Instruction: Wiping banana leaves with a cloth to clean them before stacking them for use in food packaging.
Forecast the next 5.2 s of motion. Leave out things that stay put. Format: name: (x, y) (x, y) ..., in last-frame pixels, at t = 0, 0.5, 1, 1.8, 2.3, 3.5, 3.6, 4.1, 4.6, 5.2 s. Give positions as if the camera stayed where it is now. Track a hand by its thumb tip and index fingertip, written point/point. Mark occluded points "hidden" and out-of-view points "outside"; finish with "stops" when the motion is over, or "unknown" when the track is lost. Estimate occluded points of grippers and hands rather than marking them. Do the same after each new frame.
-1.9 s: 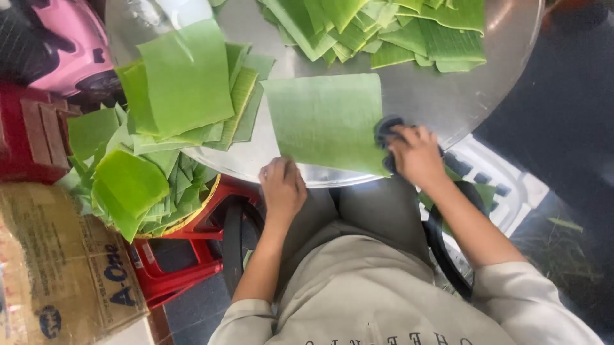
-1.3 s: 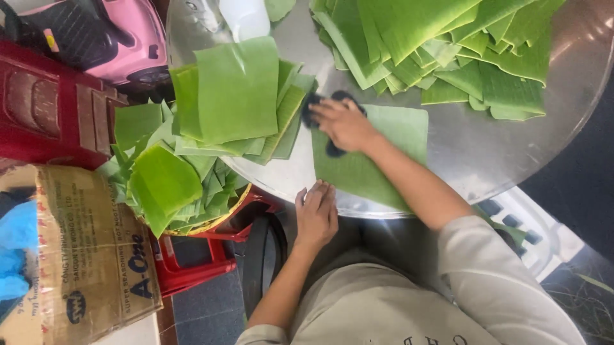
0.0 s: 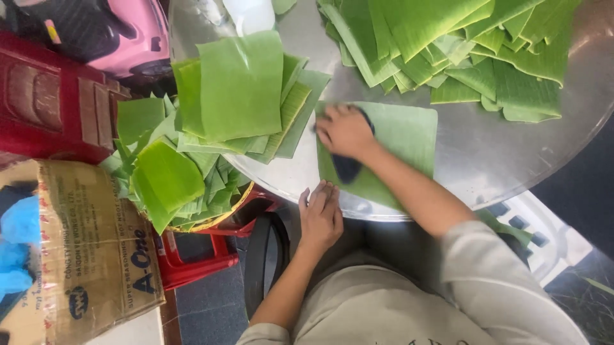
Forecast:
dark cloth: (347, 153) (362, 190) (364, 149) (347, 146) (347, 142) (374, 152) (374, 149) (380, 155) (403, 152) (399, 172)
right hand: (318, 133)/(321, 126) (330, 176)/(330, 169) (347, 124)/(353, 114) (319, 130)/(316, 120) (323, 121)/(323, 111) (351, 128)/(359, 119) (355, 122)/(370, 109) (348, 151)/(346, 135) (385, 128)/(394, 113) (368, 165)/(376, 159)

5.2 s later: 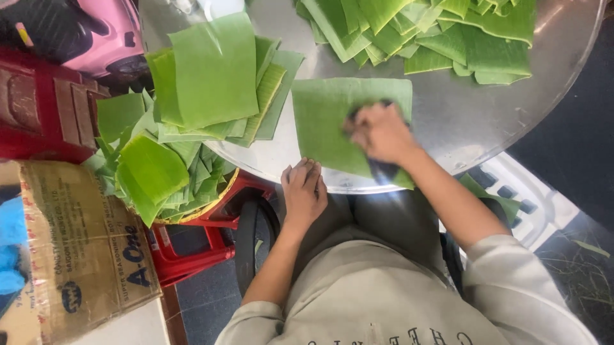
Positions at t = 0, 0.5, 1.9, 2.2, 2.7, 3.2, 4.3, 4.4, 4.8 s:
dark cloth: (379, 142) (382, 152) (421, 130) (453, 157) (507, 152) (278, 135) (311, 129) (392, 90) (484, 130)
rectangular banana leaf piece: (349, 127) (351, 125) (354, 126) (355, 125) (348, 66) (319, 117) (236, 92) (243, 110) (263, 112)
left hand: (319, 178)/(320, 164) (319, 178)/(319, 164) (409, 194)/(406, 185) (401, 185)/(402, 178) (240, 70)/(230, 55) (237, 154)/(235, 151) (105, 133)/(97, 146) (112, 144)/(90, 152) (146, 127)/(138, 134)
right hand: (348, 138)/(356, 131) (352, 156)/(347, 146) (391, 118)/(394, 101) (447, 143)/(448, 152) (553, 124)/(538, 132) (239, 151)/(243, 142) (288, 132)/(283, 127) (384, 89)/(387, 73) (489, 111)/(492, 113)

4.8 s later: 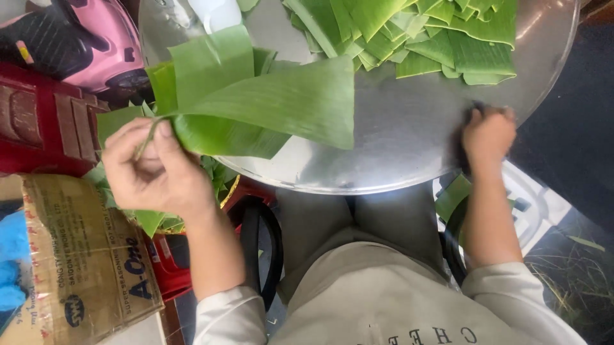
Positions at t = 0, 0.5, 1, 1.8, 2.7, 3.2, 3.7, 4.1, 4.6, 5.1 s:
dark cloth: (474, 129) (525, 172) (531, 170) (508, 175) (202, 125) (260, 61) (451, 113) (479, 132) (476, 138) (471, 135)
rectangular banana leaf piece: (269, 110) (81, 43) (234, 122) (228, 126) (254, 128) (243, 119) (204, 91) (205, 86) (195, 101) (195, 98)
white mug with green base: (217, 13) (217, 13) (217, 13) (217, 13) (217, 13) (217, 13) (217, 13) (217, 13) outside outside
left hand: (160, 125)/(151, 132) (72, 70)/(36, 66) (297, 150)/(289, 143) (203, 158)/(184, 168) (229, 168)/(213, 165) (211, 156)/(198, 148) (176, 120)/(160, 122) (191, 70)/(171, 74) outside (238, 91)/(232, 96)
right hand: (477, 111)/(480, 114) (555, 150)/(544, 157) (580, 150)/(555, 140) (523, 148)/(522, 153) (202, 120)/(179, 112) (272, 64)/(252, 43) (468, 111)/(470, 85) (504, 113)/(508, 105) (496, 125)/(498, 116) (486, 132)/(491, 111)

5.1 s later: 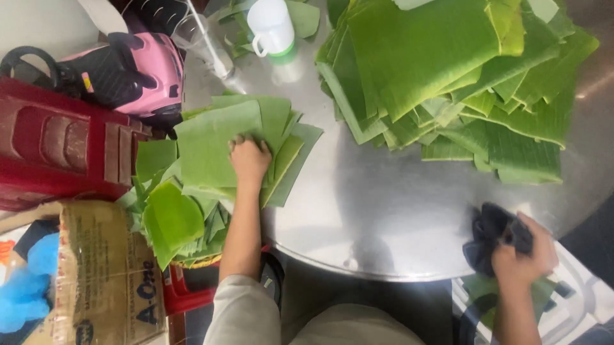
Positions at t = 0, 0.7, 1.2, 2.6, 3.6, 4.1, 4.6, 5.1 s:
dark cloth: (494, 238) (487, 239) (489, 238) (305, 237) (317, 136) (330, 173) (341, 187) (372, 194)
rectangular banana leaf piece: (219, 146) (229, 142) stops
rectangular banana leaf piece: (420, 50) (420, 50) (408, 46) (355, 192) (341, 202) (346, 200) (346, 198) (348, 195)
left hand: (258, 145)/(252, 149) (300, 137)/(294, 133) (387, 118)/(388, 118) (305, 265)/(304, 258) (298, 266)/(300, 258) (300, 262)/(301, 256) (294, 260)/(300, 259) (371, 269)/(369, 254)
right hand: (512, 239)/(521, 217) (501, 228)/(505, 213) (501, 229)/(506, 214) (317, 244)/(307, 232) (319, 148)/(315, 138) (339, 185)/(335, 175) (351, 197)/(346, 186) (379, 210)/(375, 197)

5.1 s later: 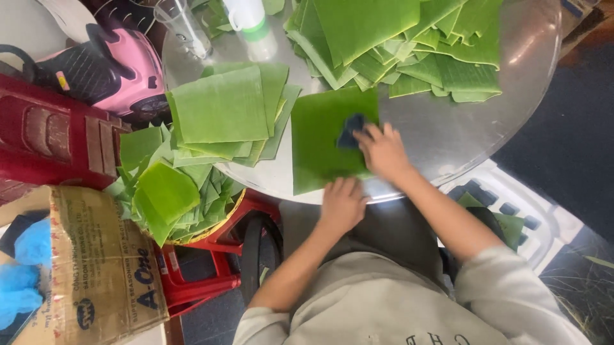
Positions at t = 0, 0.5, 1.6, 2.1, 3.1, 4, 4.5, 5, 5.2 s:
dark cloth: (353, 131) (500, 166) (305, 144) (311, 161) (355, 204) (310, 133) (321, 138) (331, 160) (336, 175)
rectangular banana leaf piece: (332, 139) (325, 126) (366, 138) (354, 139) (348, 138) (354, 137) stops
left hand: (362, 199)/(359, 185) (337, 154)/(360, 125) (300, 164)/(296, 159) (291, 162)/(294, 158) (304, 170)/(290, 152) (301, 170)/(292, 156) (294, 160)/(291, 143) (292, 155)/(296, 138) (300, 154)/(296, 139)
right hand: (362, 144)/(356, 134) (517, 156)/(509, 150) (315, 153)/(311, 139) (306, 168)/(309, 166) (347, 188)/(337, 179) (297, 156)/(289, 143) (306, 156)/(297, 146) (313, 182)/(309, 167) (317, 199)/(314, 185)

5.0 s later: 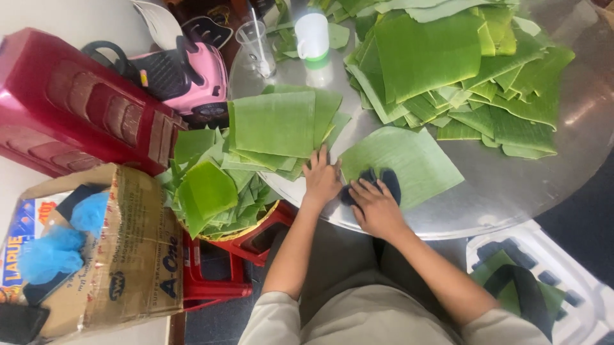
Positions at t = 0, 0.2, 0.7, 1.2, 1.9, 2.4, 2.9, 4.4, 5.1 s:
dark cloth: (374, 188) (377, 204) (378, 179) (366, 152) (380, 186) (378, 205) (416, 185) (439, 172) (390, 173)
left hand: (336, 176)/(342, 162) (343, 177)/(342, 162) (354, 187)/(339, 158) (354, 192)/(339, 161) (353, 173)/(338, 160) (348, 186)/(337, 161) (358, 204)/(346, 169) (358, 220)/(345, 170) (359, 222)/(344, 170)
right hand: (353, 206)/(350, 191) (353, 223)/(353, 209) (374, 167)/(375, 168) (345, 173)/(342, 169) (363, 207)/(355, 199) (364, 229)/(357, 222) (388, 195)/(386, 184) (416, 177)/(416, 162) (397, 165)/(394, 150)

